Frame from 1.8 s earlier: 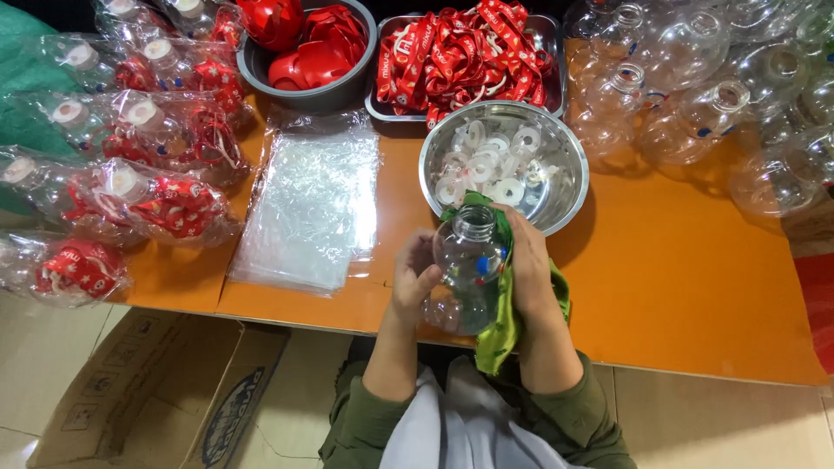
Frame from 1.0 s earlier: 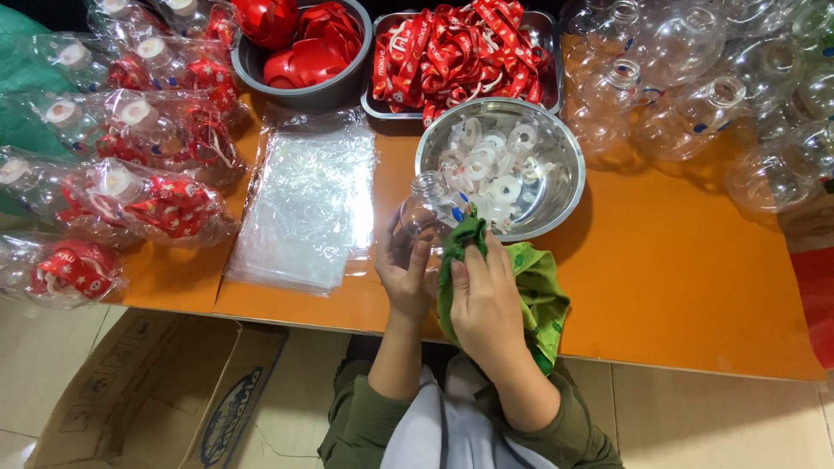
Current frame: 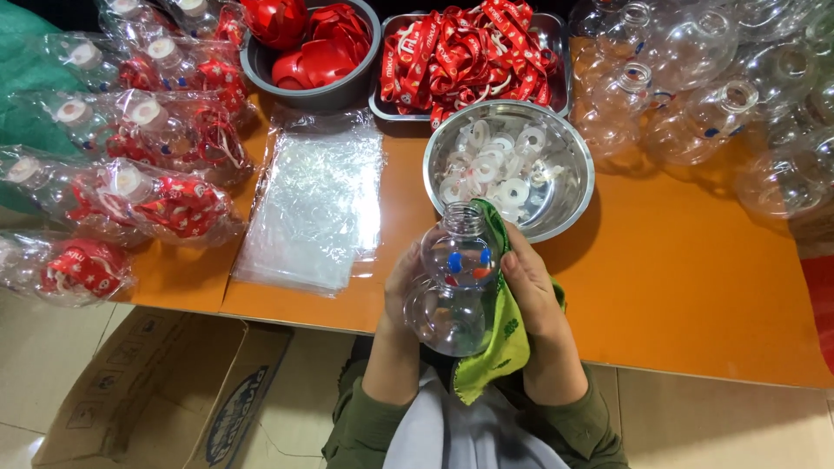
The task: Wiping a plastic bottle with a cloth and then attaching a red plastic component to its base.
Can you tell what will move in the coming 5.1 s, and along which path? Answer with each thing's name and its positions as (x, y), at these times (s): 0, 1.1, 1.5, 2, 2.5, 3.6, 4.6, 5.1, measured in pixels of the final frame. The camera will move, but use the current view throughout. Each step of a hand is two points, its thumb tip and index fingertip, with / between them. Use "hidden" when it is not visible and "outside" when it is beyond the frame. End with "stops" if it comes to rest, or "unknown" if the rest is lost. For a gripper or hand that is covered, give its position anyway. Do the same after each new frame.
clear snowman-shaped plastic bottle: (453, 283) (445, 307) (444, 254) (448, 242) (450, 243) (474, 262) (455, 258) (445, 258)
green cloth: (499, 319) (491, 334) (485, 297) (521, 288) (518, 289) (501, 331) (506, 299) (501, 301)
left hand: (416, 243)/(453, 219) (413, 236)/(447, 214) (403, 239)/(431, 212) (436, 246)/(426, 213) (435, 250)/(424, 219) (432, 242)/(448, 213) (463, 275)/(442, 220) (437, 265)/(450, 224)
right hand: (499, 252)/(472, 212) (487, 311)/(499, 258) (481, 263)/(489, 215) (469, 259)/(474, 213) (456, 257)/(447, 223) (528, 248)/(515, 223) (489, 300)/(481, 297) (495, 287)/(482, 287)

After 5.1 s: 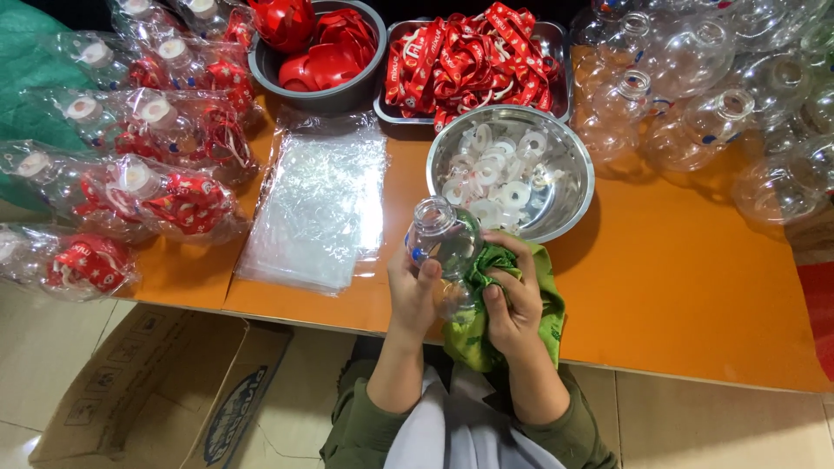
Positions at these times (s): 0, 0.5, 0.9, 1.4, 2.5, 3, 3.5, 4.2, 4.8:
clear snowman-shaped plastic bottle: (444, 254) (452, 260) (441, 248) (460, 282) (448, 240) (456, 262) (444, 243) (446, 255) (447, 248)
green cloth: (499, 297) (486, 320) (499, 287) (501, 324) (476, 328) (481, 327) (522, 301) (477, 329) (517, 301)
left hand: (437, 260)/(450, 222) (465, 274)/(452, 222) (457, 265)/(430, 215) (445, 341)/(459, 236) (450, 257)/(444, 218) (457, 290)/(462, 242) (458, 259)/(455, 243) (438, 261)/(451, 217) (405, 240)/(452, 224)
right hand: (493, 282)/(480, 283) (499, 258)/(484, 241) (479, 277)/(456, 255) (546, 270)/(499, 233) (474, 266)/(479, 277) (498, 258)/(494, 255) (458, 282)/(453, 259) (477, 273)/(476, 229) (445, 300)/(435, 294)

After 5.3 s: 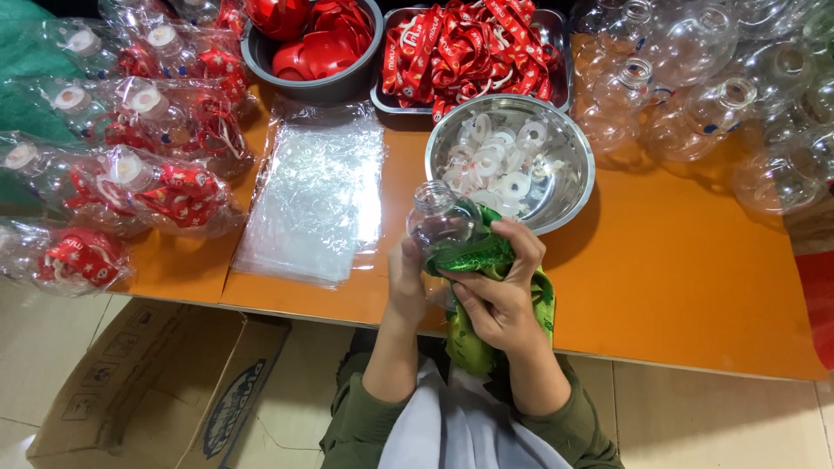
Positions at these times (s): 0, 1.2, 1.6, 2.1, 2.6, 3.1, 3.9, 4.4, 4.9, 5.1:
clear snowman-shaped plastic bottle: (444, 237) (456, 252) (460, 259) (435, 238) (419, 242) (405, 222) (386, 227) (392, 216) stops
green cloth: (489, 280) (481, 310) (486, 315) (515, 280) (516, 282) (515, 289) (480, 278) (524, 264) (541, 251) (538, 249)
left hand: (407, 243)/(453, 218) (433, 258)/(465, 227) (430, 269)/(460, 232) (411, 249)/(438, 213) (369, 238)/(420, 200) (348, 249)/(389, 198) (361, 252)/(356, 222) (399, 217)/(358, 211) (419, 218)/(367, 205) (410, 221)/(363, 204)
right hand: (458, 283)/(444, 268) (502, 242)/(482, 208) (511, 231)/(489, 222) (465, 246)/(473, 222) (450, 294)/(455, 253) (459, 288)/(469, 257) (487, 317)/(487, 319) (556, 260)/(562, 260) (525, 267)/(531, 228) (534, 276)/(564, 277)

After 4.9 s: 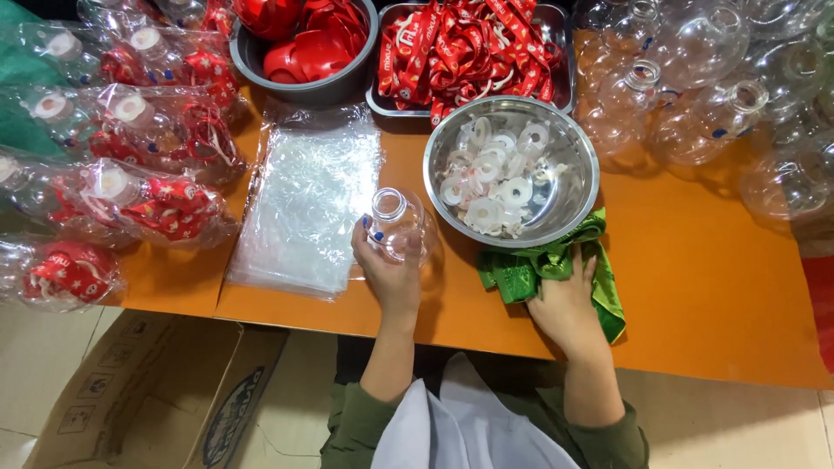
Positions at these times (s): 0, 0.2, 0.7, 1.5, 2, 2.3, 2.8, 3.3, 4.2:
green cloth: (547, 267) (545, 266) (557, 269) (535, 108) stops
red plastic shell with prongs: hidden hidden hidden hidden (323, 26) (324, 29) (336, 36) (296, 30) (486, 244)
left hand: (422, 236)/(367, 220) (412, 241)/(363, 220) (384, 261)/(352, 222) (346, 69)/(323, 45) (349, 46)/(352, 25) (354, 36)/(362, 36) (295, 37)/(302, 22) (285, 74)/(284, 66) (481, 327)/(409, 257)
right hand: (531, 283)/(537, 243) (542, 297)/(571, 294) (523, 297)/(539, 275) (395, 87)/(405, 92) (353, 59)/(349, 25) (357, 65)/(351, 18) (357, 76)/(372, 21) (370, 90)/(377, 69) (537, 255)/(514, 245)

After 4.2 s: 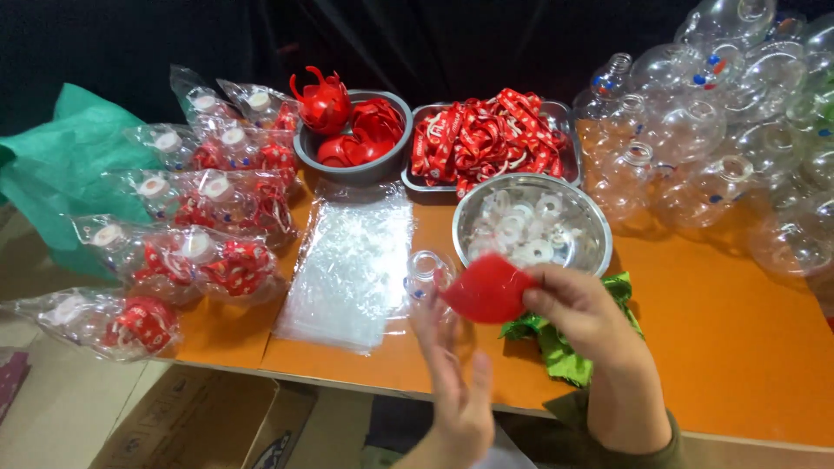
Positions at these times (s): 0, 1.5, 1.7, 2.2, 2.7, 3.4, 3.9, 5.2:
green cloth: (563, 341) (548, 374) (536, 386) (541, 429) (532, 407) (535, 352) (563, 364) (519, 352)
red plastic shell with prongs: (487, 289) (499, 323) (497, 329) (499, 335) (521, 351) (512, 307) (509, 314) (477, 307)
left hand: (484, 352)/(425, 297) (486, 342)/(475, 281) (506, 360)/(498, 294) (533, 366)/(494, 295) (553, 413)/(518, 312) (502, 319)/(499, 279) (485, 314)/(511, 286) (442, 330)/(467, 284)
right hand: (528, 296)/(511, 290) (543, 347)/(549, 340) (528, 365)/(506, 338) (524, 381)/(492, 354) (547, 365)/(528, 336) (504, 343)/(520, 335) (505, 370)/(489, 314) (488, 374)/(477, 360)

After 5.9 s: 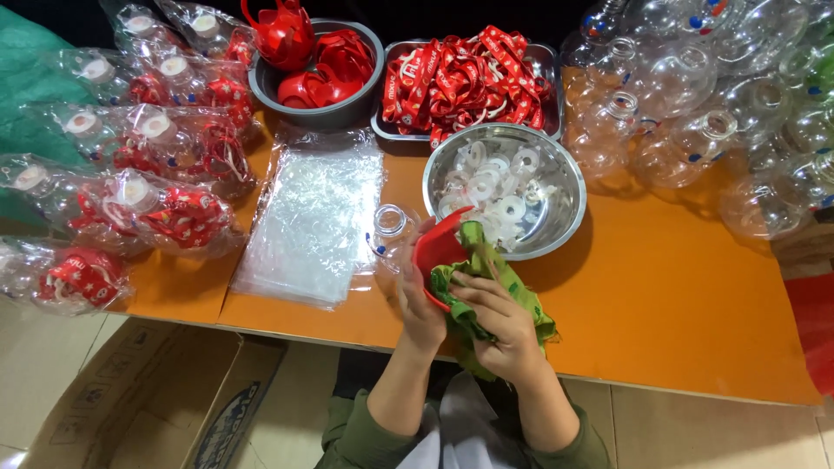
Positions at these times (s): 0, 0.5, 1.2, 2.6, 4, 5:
green cloth: (498, 289) (492, 308) (499, 294) (538, 315) (510, 324) (524, 304)
red plastic shell with prongs: (440, 255) (456, 266) (465, 280) (473, 275) (491, 272) (485, 251)
left hand: (396, 269)/(420, 229) (436, 269)/(450, 232) (436, 262)/(476, 244) (462, 278)/(474, 239) (513, 312)/(467, 237) (451, 271)/(471, 277)
right hand: (476, 312)/(448, 304) (476, 303)/(451, 256) (508, 253)/(511, 230) (488, 287)/(470, 270) (519, 276)/(526, 277) (469, 304)/(466, 282)

